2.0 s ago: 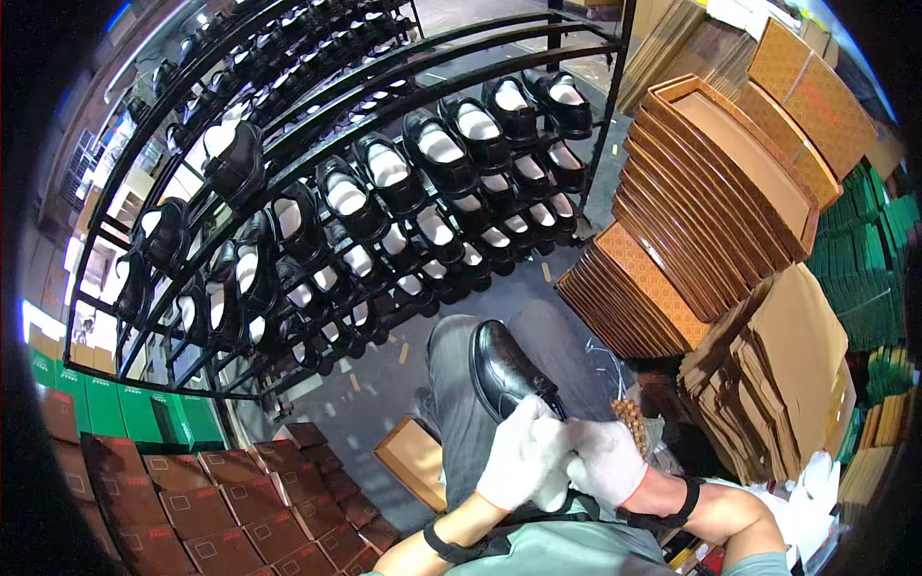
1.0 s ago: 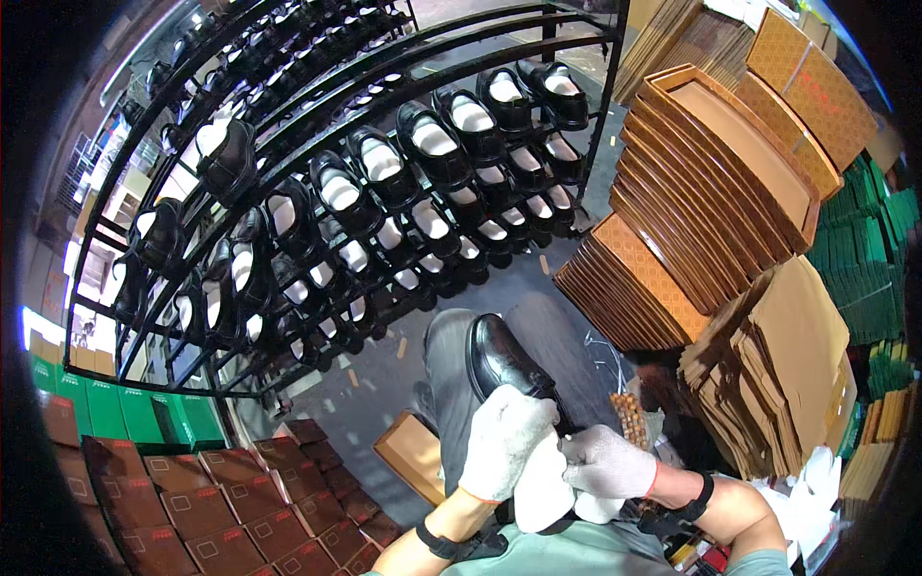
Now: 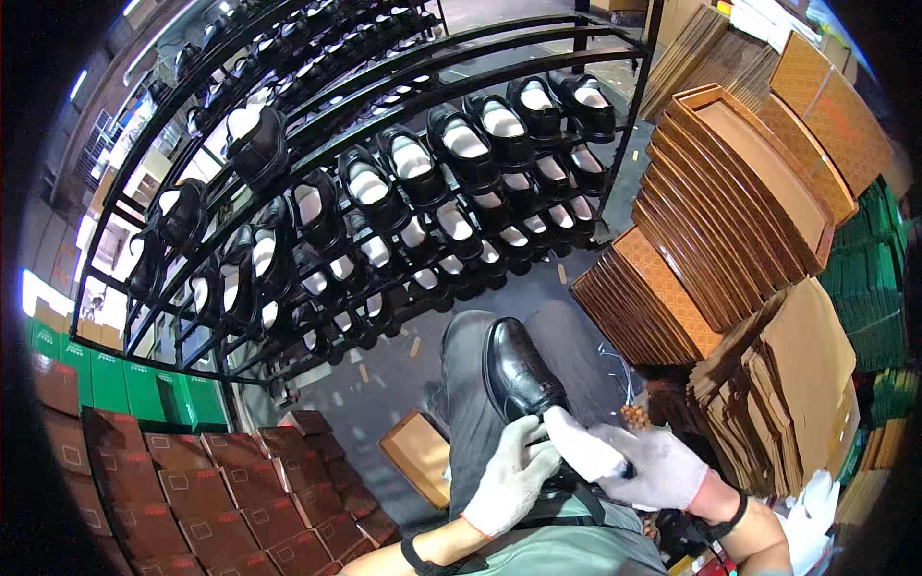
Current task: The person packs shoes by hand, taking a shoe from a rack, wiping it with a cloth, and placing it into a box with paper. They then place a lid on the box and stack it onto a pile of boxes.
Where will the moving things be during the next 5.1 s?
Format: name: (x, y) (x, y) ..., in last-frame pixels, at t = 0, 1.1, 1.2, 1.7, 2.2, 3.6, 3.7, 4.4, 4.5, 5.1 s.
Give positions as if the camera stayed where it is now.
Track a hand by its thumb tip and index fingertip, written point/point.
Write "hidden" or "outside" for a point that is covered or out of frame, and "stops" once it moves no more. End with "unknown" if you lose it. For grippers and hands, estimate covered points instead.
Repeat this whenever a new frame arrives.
black leather shoe: (524, 386) (522, 377) (516, 379) (523, 376) (515, 370) (260, 137) stops
white shoe insert: (582, 446) (564, 433) (550, 430) (543, 437) (540, 405) (249, 119) stops
brown shoe box: (419, 455) (419, 455) (419, 455) (419, 455) (419, 455) (413, 459) (420, 458) (509, 400) (510, 403) hidden
tan wrapping paper sheet: (804, 360) (804, 360) (804, 360) (804, 360) (804, 360) hidden hidden (828, 356) (830, 354) (500, 362)
left hand: (551, 448)/(541, 425) (533, 445)/(488, 383) (527, 449)/(487, 385) (528, 424)/(488, 385) (516, 411)/(479, 386) (453, 431)/(451, 426) (450, 440)/(448, 436) (460, 492)/(464, 480) (457, 493)/(464, 482) (469, 398)/(477, 396)
right hand: (605, 482)/(593, 430) (549, 366)/(548, 370) (537, 368)/(543, 369) (541, 446)/(542, 427) (541, 432)/(548, 403) (447, 312)/(433, 300) (484, 327)/(474, 314) (793, 388)/(791, 393) (800, 384)/(798, 392) (311, 200)/(338, 146)

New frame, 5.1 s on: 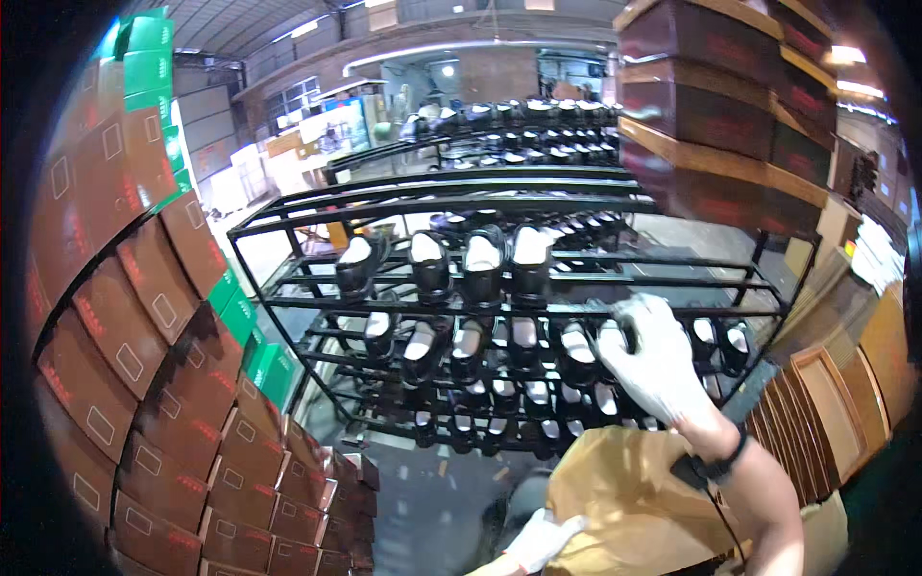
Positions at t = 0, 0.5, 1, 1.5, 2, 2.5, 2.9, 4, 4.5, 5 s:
black leather shoe: (530, 261) (531, 264) (681, 403) (653, 518) (652, 516) hidden hidden hidden hidden hidden
black leather shoe: (483, 265) (494, 256) (638, 452) hidden hidden hidden hidden hidden hidden hidden
brown shoe box: hidden hidden hidden (612, 532) (615, 531) (624, 543) (628, 538) (642, 502) (606, 476) outside
tan wrapping paper sheet: (634, 497) (572, 485) (549, 508) (604, 516) (609, 554) hidden hidden hidden hidden hidden
orange patterned box lid: (827, 403) (827, 403) (827, 403) (827, 403) (835, 405) (636, 530) (627, 539) (646, 496) (610, 474) outside
left hand: (590, 517)/(588, 519) (530, 510)/(522, 530) (511, 503)/(515, 494) outside/(651, 561) (641, 516)/(642, 470) outside/(567, 534) (592, 528)/(581, 491) (614, 490)/(603, 459) (574, 478)/(566, 458) outside
right hand: (597, 350)/(618, 324) (493, 261)/(519, 254) (675, 462)/(681, 449) (692, 491)/(675, 472) (823, 477)/(835, 436) outside/(709, 555) (661, 532)/(687, 477) (691, 486)/(690, 471) (643, 510)/(659, 466) unknown

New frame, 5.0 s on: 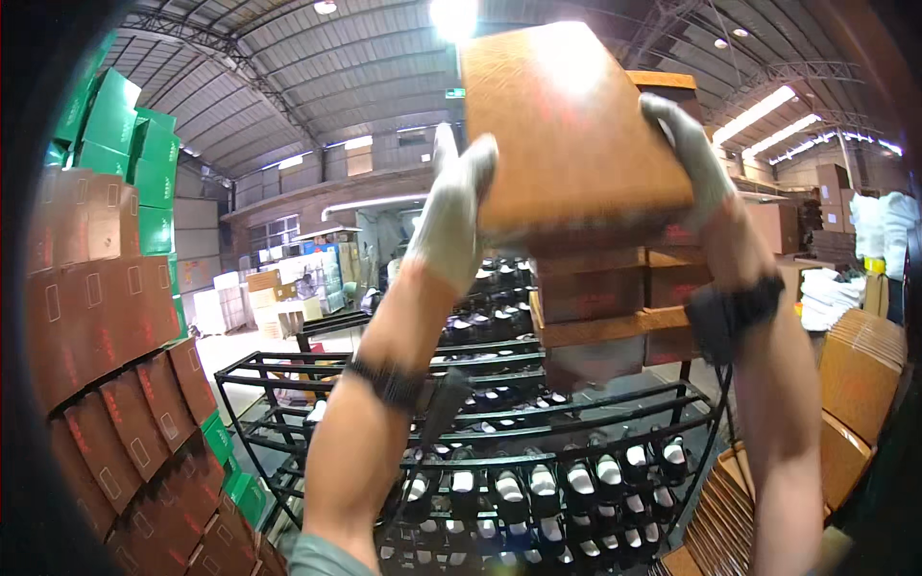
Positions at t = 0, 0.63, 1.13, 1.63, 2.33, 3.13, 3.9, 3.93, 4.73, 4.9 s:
bundle of nested brown boxes: (84, 216) (84, 216) hidden hidden (244, 552) (250, 573) outside outside outside outside
brown shoe box: hidden hidden hidden hidden hidden (190, 561) outside outside outside outside
brown shoe box: hidden hidden hidden hidden (164, 554) outside hidden hidden hidden hidden
left hand: (497, 183)/(507, 163) (411, 285)/(402, 247) unknown
right hand: (663, 123)/(631, 126) (468, 323)/(466, 289) (172, 195)/(184, 202) (202, 160)/(172, 187) (466, 546)/(438, 545) outside outside outside (431, 559)/(438, 560) (543, 554)/(548, 553)

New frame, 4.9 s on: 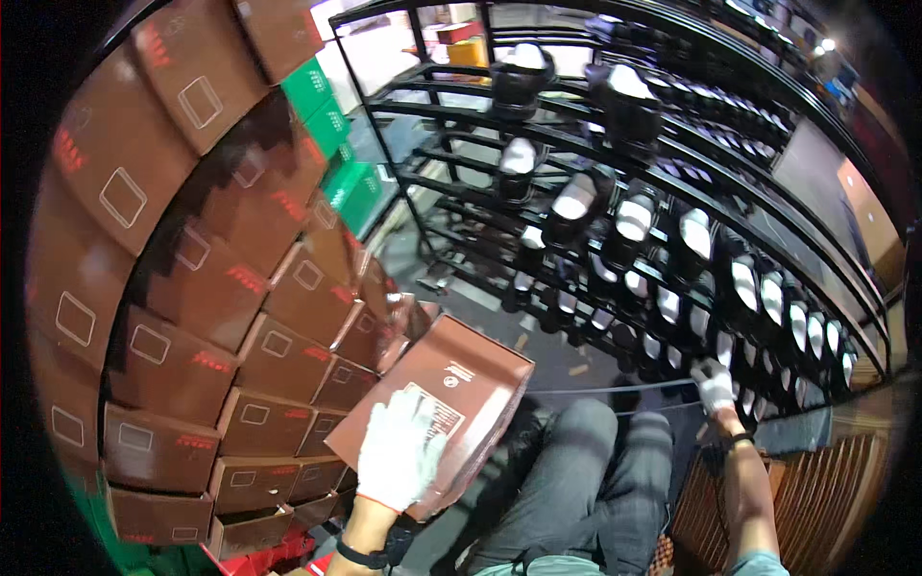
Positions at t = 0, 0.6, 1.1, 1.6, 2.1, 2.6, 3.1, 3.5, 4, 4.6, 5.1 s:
bundle of nested brown boxes: (435, 418) (490, 429) (485, 417) (479, 405) stops
brown shoe box: (429, 410) (458, 391) (695, 444) (657, 499) (683, 478) (662, 508) (640, 534) (621, 554) (642, 515) (674, 499) (688, 519)
tan wrapping paper sheet: hidden outside outside outside (690, 503) (649, 411) (641, 426) (637, 459) (601, 491) (590, 501) hidden
black leather shoe: (628, 105) (628, 105) (628, 105) (628, 105) (628, 105) (605, 86) (578, 104) (823, 376) (740, 478) (686, 505) hidden
black leather shoe: (521, 78) (521, 78) (521, 78) (521, 78) (521, 78) (521, 78) (538, 84) (791, 378) hidden hidden hidden
orange patterned box lid: hidden (857, 496) (857, 496) (857, 496) (857, 496) (857, 496) (857, 496) (857, 496) (857, 496) (858, 497) (692, 531)
left hand: (440, 439)/(428, 402) (389, 469)/(381, 444) (663, 506)/(647, 490) outside (706, 518)/(700, 498) (622, 476)/(604, 480) (619, 466)/(610, 472) (613, 432)/(601, 436) (677, 531)/(665, 509) (688, 491)/(710, 454) (643, 573)/(656, 519)
right hand: (692, 372)/(695, 373) outside outside outside (801, 446)/(805, 437) (545, 54)/(594, 69) (541, 87)/(566, 84) (799, 437)/(791, 403) (771, 522)/(794, 472) (837, 511)/(837, 518) (679, 564)/(704, 547)

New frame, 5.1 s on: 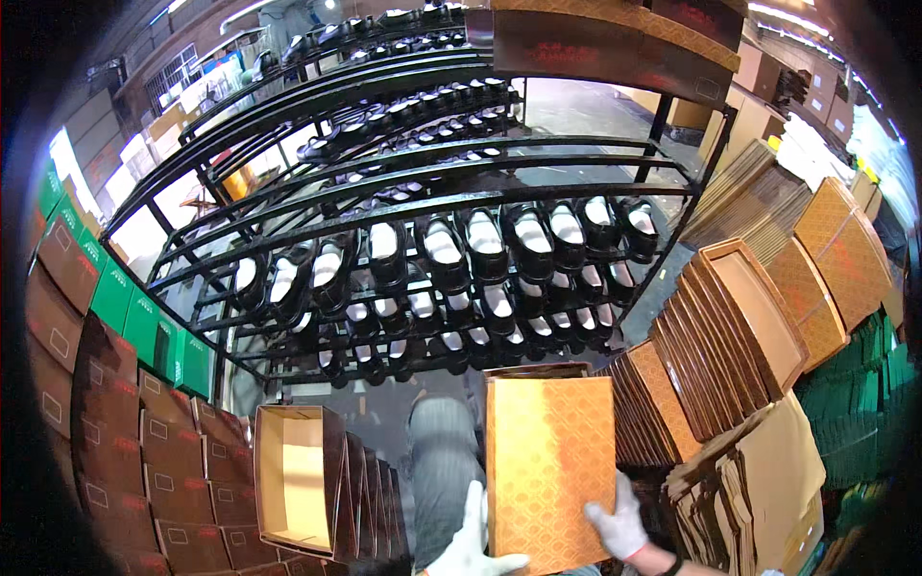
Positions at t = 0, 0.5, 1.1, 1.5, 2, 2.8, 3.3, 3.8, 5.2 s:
bundle of nested brown boxes: (324, 487) (324, 487) hidden hidden hidden (329, 452) (322, 495) stops
brown shoe box: (547, 464) (550, 433) outside hidden hidden hidden hidden hidden hidden
orange patterned box lid: (552, 472) (552, 427) outside hidden hidden hidden hidden hidden hidden
brown shoe box: (295, 478) (295, 478) hidden hidden hidden (309, 441) (406, 427) (492, 447) hidden
tan wrapping paper sheet: (775, 475) (775, 475) (775, 475) (775, 475) (775, 475) (785, 452) (779, 460) (609, 449) (457, 440)
black leather shoe: (599, 223) (599, 223) (599, 223) (599, 223) (599, 223) (599, 223) (599, 223) (599, 223) (608, 310)
black leather shoe: (640, 228) (640, 228) (640, 228) (640, 228) (640, 228) (640, 228) (640, 228) (640, 228) (637, 274)
white shoe insert: (641, 219) (641, 219) (641, 219) (641, 219) (641, 219) (641, 219) (641, 219) (641, 219) (648, 305)
left hand: (511, 538)/(482, 487) (509, 440)/(501, 380) outside unknown
right hand: (600, 497)/(619, 466) (603, 438)/(608, 389) (824, 110)/(759, 30) unknown

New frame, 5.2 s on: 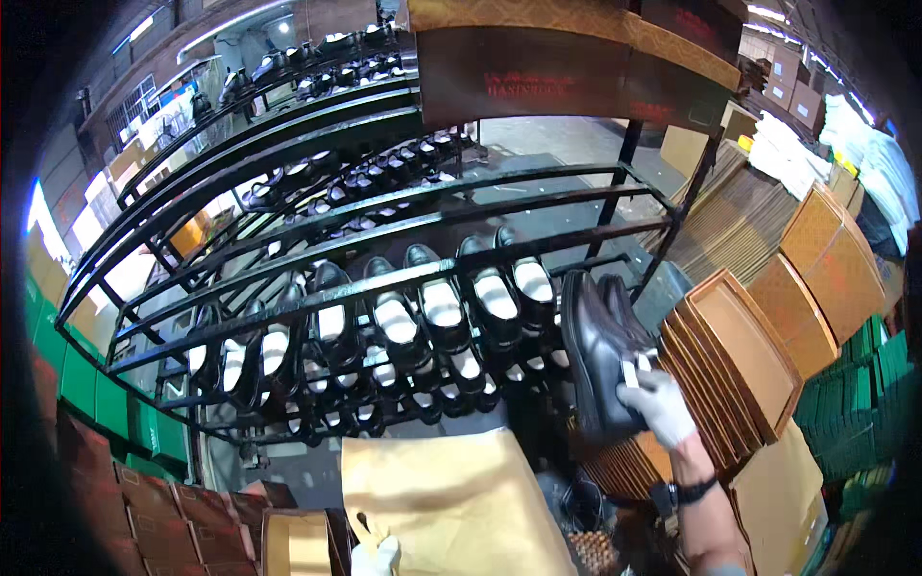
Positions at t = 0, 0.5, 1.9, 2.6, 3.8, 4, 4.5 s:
brown shoe box: hidden (483, 526) (493, 494) stops
tan wrapping paper sheet: (447, 504) (472, 512) (475, 466) stops
black leather shoe: (631, 328) (543, 480) (501, 529) (487, 533) (490, 540) (507, 549) (548, 562)
white shoe insert: (644, 363) (596, 482) (550, 534) (534, 563) (761, 385) stops
left hand: (398, 544)/(400, 537) (518, 539)/(501, 518) (501, 532)/(489, 497) outside/(444, 504) (452, 535)/(500, 520) (479, 544)/(513, 519) (537, 560)/(498, 527)
right hand: (618, 385)/(619, 378) (597, 534)/(591, 490) (533, 550)/(517, 523) (525, 570)/(519, 544) (653, 508)/(647, 489) (551, 575)/(540, 557) (551, 544)/(571, 505)

